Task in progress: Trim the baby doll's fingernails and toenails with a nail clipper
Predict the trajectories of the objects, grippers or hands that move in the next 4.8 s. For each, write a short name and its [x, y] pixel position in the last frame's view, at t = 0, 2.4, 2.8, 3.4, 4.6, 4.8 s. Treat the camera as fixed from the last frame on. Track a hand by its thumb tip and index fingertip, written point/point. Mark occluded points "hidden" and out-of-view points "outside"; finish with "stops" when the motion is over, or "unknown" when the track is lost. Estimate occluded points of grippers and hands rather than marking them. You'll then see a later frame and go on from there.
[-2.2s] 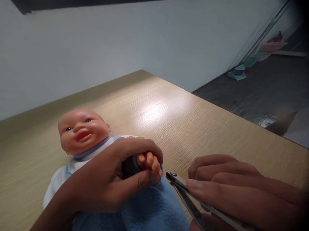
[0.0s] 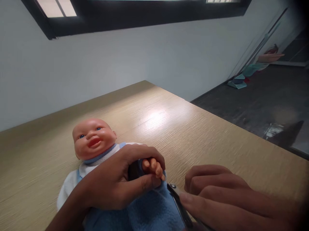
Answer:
metal nail clipper: [182, 205] hidden hidden [158, 192] [154, 167] [153, 171]
baby doll in blue overalls: [118, 196] [109, 207] [109, 208] [109, 206] [118, 209] [119, 218]
left hand: [160, 177]/[169, 173] [159, 174]/[167, 174] [156, 174]/[165, 177] [153, 173]/[161, 178] [162, 186]/[166, 180] [163, 186]/[165, 182]

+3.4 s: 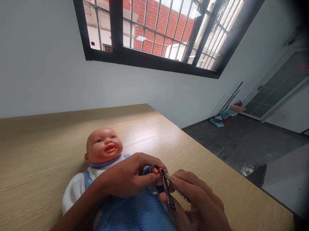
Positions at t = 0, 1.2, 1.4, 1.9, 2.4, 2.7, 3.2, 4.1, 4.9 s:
metal nail clipper: [170, 185] [164, 172] [164, 174] [178, 151] [164, 162] [187, 190] hidden hidden hidden
baby doll in blue overalls: [124, 203] [125, 211] [127, 219] outside outside outside outside outside hidden
left hand: [161, 178]/[166, 183] [165, 191]/[166, 188] [166, 191]/[166, 190] unknown
right hand: [165, 190]/[165, 182] [159, 184]/[172, 188] [161, 183]/[170, 184] [170, 155]/[174, 156] [158, 172]/[162, 165] [182, 209]/[187, 190] unknown

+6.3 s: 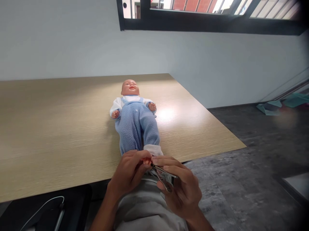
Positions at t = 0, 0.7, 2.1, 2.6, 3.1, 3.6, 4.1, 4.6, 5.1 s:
metal nail clipper: [162, 176] [157, 178] [147, 175] [145, 182] [144, 181] [143, 181] [154, 181] [157, 188] [144, 169]
right hand: [160, 183]/[164, 170] [154, 185]/[155, 173] [146, 177]/[144, 173] [145, 187]/[144, 182] [147, 180]/[142, 181] [144, 181]/[138, 179] [139, 186]/[141, 181] [144, 197]/[147, 170] [145, 171]/[143, 156]

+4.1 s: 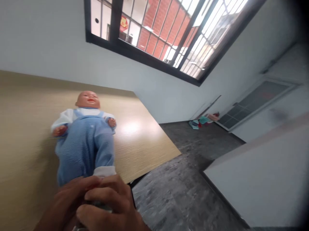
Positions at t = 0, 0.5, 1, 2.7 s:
metal nail clipper: [99, 209] [99, 217] [86, 198] hidden
right hand: [75, 224]/[80, 216] outside/[91, 198] [88, 200]/[87, 181] unknown

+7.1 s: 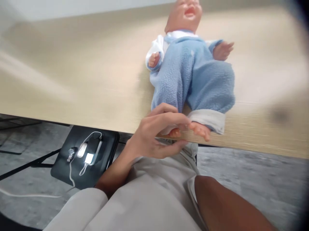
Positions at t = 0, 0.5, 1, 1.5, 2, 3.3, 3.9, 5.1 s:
metal nail clipper: hidden hidden hidden hidden [239, 137] [226, 145] [216, 148] [203, 153]
baby doll in blue overalls: [189, 67] [202, 69] [206, 72] [199, 70] [196, 71] [192, 65] stops
left hand: [192, 138]/[194, 126] [183, 134]/[200, 124] [184, 139]/[196, 137] [184, 140]/[196, 141] [179, 132]/[183, 127] [190, 128]/[196, 119] [187, 126]/[196, 119] [188, 127]/[198, 117]

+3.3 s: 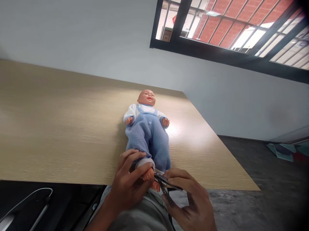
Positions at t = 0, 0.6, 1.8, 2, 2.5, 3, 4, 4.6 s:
metal nail clipper: [165, 185] [161, 187] [154, 193] [154, 193] [153, 196] [151, 196] [148, 197] [147, 200]
right hand: [168, 190]/[168, 184] [170, 193]/[161, 190] [162, 195]/[155, 192] [161, 193]/[155, 195] [161, 194]/[154, 195] [158, 194]/[151, 197] [156, 192]/[150, 198] [156, 192]/[148, 198]

